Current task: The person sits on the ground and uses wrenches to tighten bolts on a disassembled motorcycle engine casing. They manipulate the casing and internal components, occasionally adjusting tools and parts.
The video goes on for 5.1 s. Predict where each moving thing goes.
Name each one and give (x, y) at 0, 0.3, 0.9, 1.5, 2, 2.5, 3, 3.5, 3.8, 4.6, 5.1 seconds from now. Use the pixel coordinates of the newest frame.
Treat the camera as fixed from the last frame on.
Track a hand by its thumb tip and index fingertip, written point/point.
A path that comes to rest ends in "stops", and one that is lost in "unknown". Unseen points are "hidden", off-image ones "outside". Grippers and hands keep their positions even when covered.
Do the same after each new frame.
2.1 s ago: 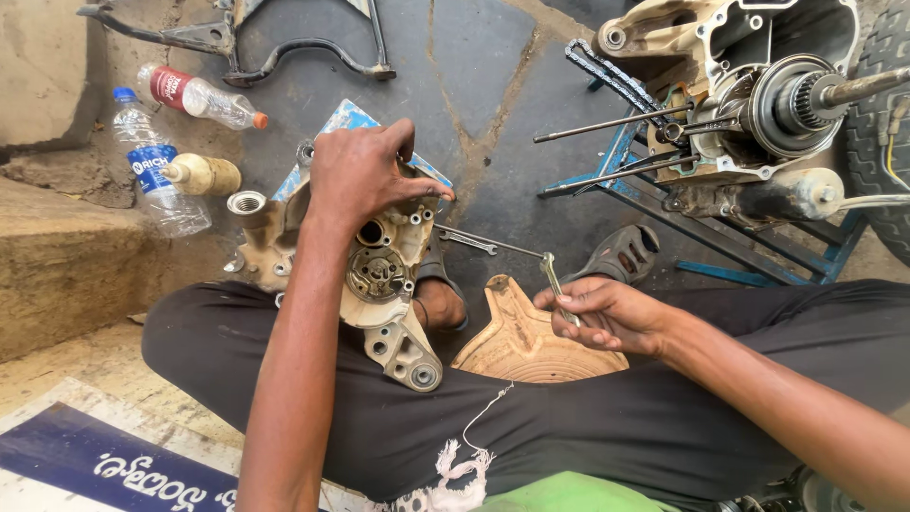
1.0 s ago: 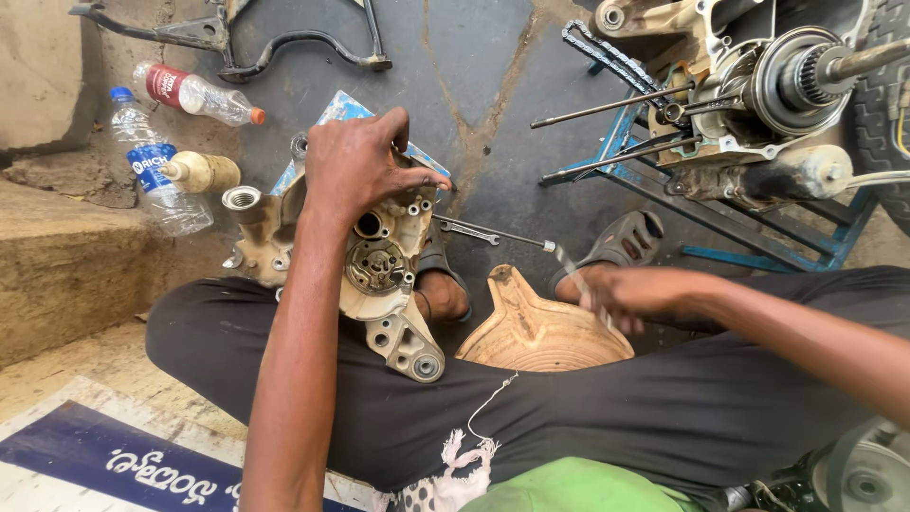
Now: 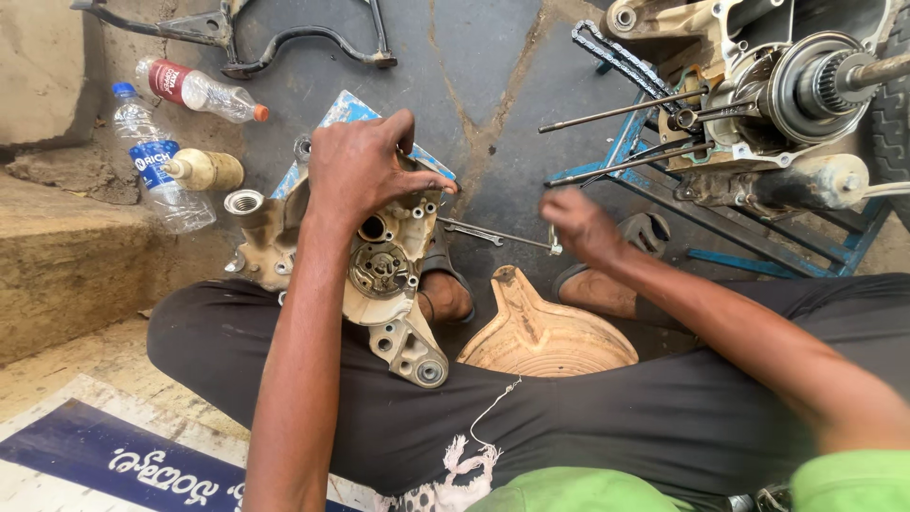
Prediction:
brassy open-end wrench: (553, 236) (600, 225) (561, 291) (551, 262) (601, 238) (568, 291) (551, 230) (588, 305) (560, 292) (594, 296) (579, 283)
right hand: (546, 214)/(543, 217) (599, 240)/(600, 233) (557, 290)/(554, 304) (549, 270)/(542, 264) (609, 260)/(611, 249) (561, 286)/(556, 305) (549, 211)/(529, 215) (581, 309)/(580, 326) (555, 302)/(553, 315) (589, 315)/(582, 322) (585, 287)/(556, 295)

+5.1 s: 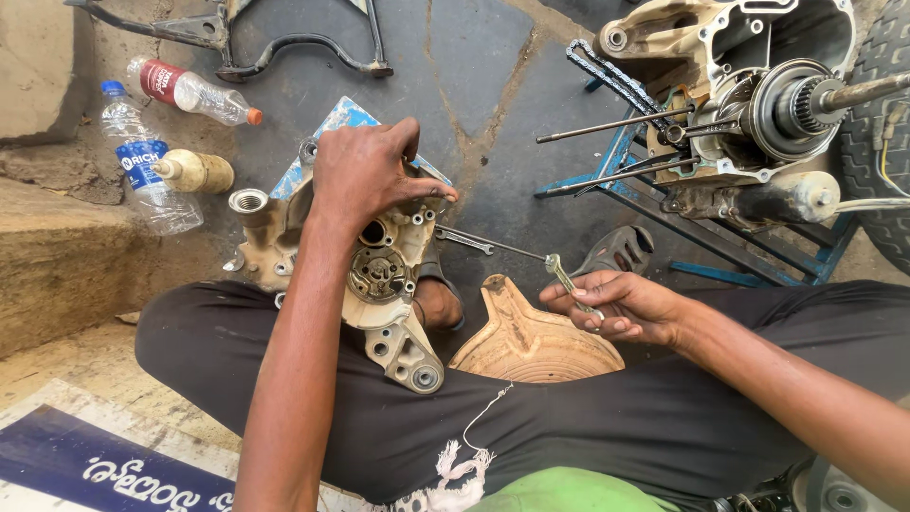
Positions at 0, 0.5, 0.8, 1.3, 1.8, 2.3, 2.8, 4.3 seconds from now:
brassy open-end wrench: (573, 289) (553, 300) (546, 239) (598, 246) (601, 238) (594, 240) (564, 280) (568, 242)
right hand: (579, 292)/(550, 300) (547, 312)/(541, 307) (529, 211)/(528, 206) (635, 268)/(629, 252) (633, 220)/(635, 231) (625, 211)/(624, 231) (569, 286)/(567, 303) (568, 260)/(555, 239)

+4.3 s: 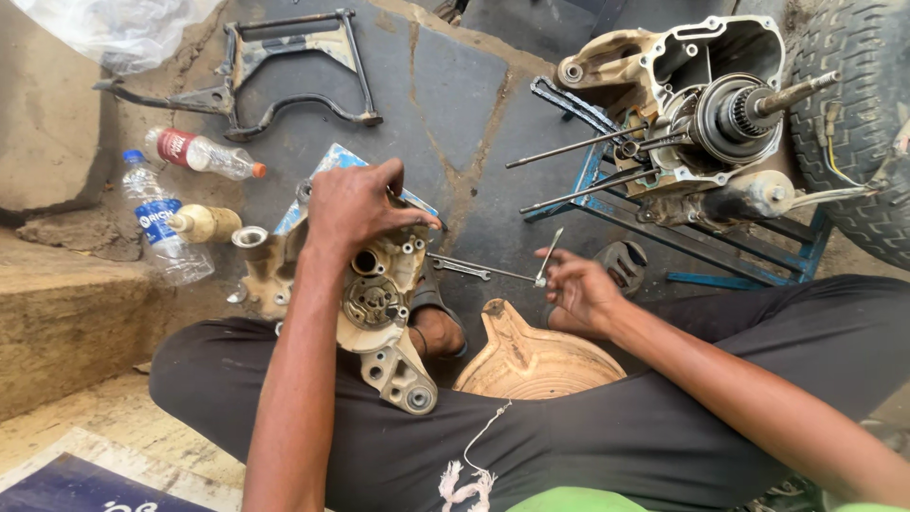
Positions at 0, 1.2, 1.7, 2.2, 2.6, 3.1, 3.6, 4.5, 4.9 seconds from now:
beige engine casing half: (351, 292) hidden hidden hidden (377, 260) stops
brassy open-end wrench: (549, 256) (565, 271) hidden hidden hidden (589, 249) (610, 271) hidden hidden
long stud bolt with nuts: (485, 267) hidden hidden hidden (478, 251) (487, 259) (504, 262) (491, 267) (494, 262)
left hand: (435, 228)/(384, 193) (445, 194)/(429, 142) unknown
right hand: (550, 273)/(537, 255) (572, 241)/(564, 250) unknown

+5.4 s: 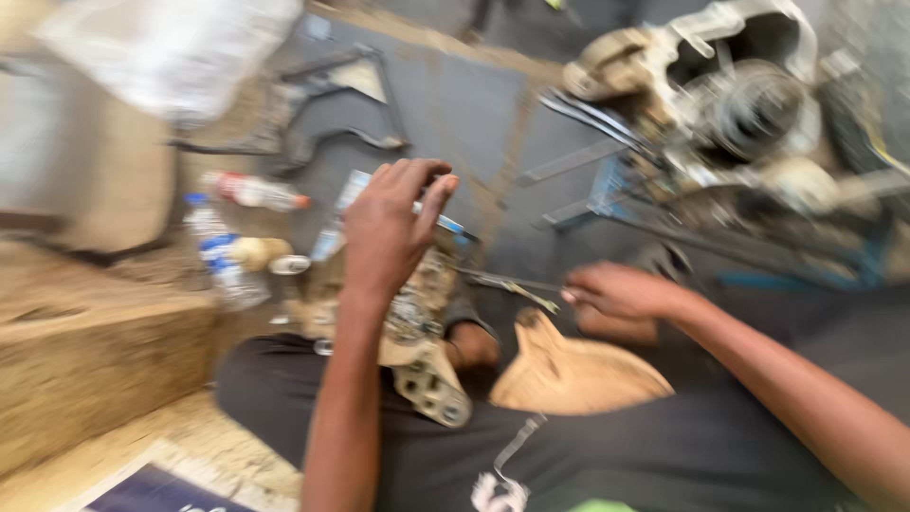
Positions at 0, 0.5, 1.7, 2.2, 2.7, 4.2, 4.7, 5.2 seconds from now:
long stud bolt with nuts: (512, 280) (503, 282) (513, 274) (513, 276) (508, 259) (564, 254) hidden hidden
left hand: (452, 189)/(438, 179) (426, 199)/(408, 204) (444, 221)/(416, 199) (446, 230)/(417, 202) (429, 225)/(401, 210) (451, 176)/(436, 145) unknown
right hand: (568, 292)/(572, 294) (555, 302)/(563, 296) (569, 268)/(572, 302) (564, 279)/(564, 299) (550, 263)/(556, 270) (585, 221)/(586, 268) unknown

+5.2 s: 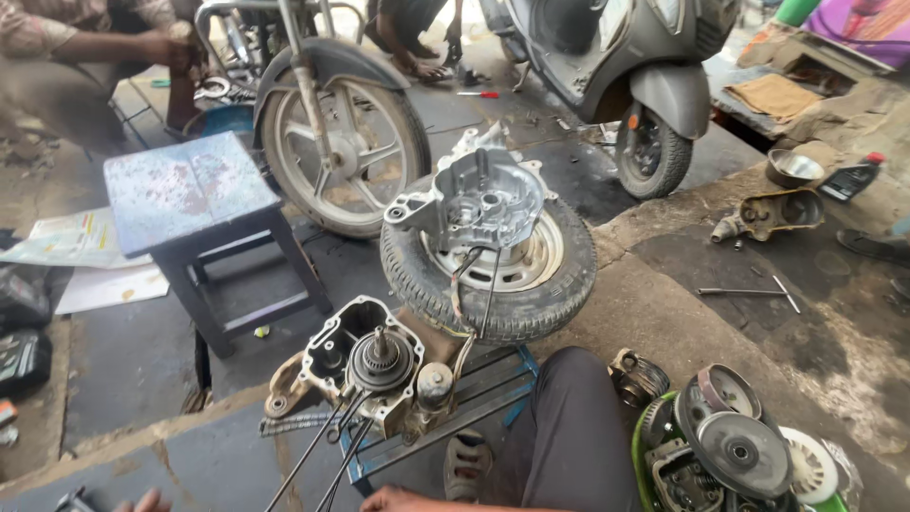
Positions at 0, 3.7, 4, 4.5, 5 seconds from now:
left hand: (166, 460)/(150, 442) (373, 494)/(381, 476) outside outside outside

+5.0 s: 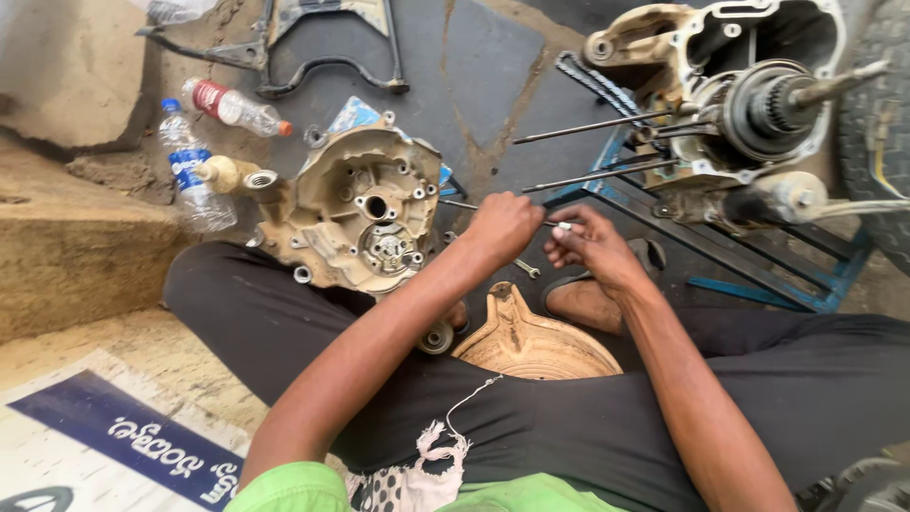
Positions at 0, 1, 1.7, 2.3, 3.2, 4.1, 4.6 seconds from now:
long stud bolt with nuts: (503, 213) (501, 210) (503, 210) (504, 208) (590, 292) (616, 301) (651, 291)
left hand: (533, 219)/(531, 217) (529, 220)/(539, 199) (529, 223)/(537, 202) (533, 224)/(532, 216) (530, 259)/(554, 228) (522, 260)/(538, 241) (422, 208)/(461, 201)
right hand: (556, 228)/(551, 226) (559, 219)/(559, 221) (560, 217)/(562, 235) (563, 217)/(562, 234) (660, 298)/(644, 324) (693, 317)/(665, 342) (702, 320)/(672, 323)

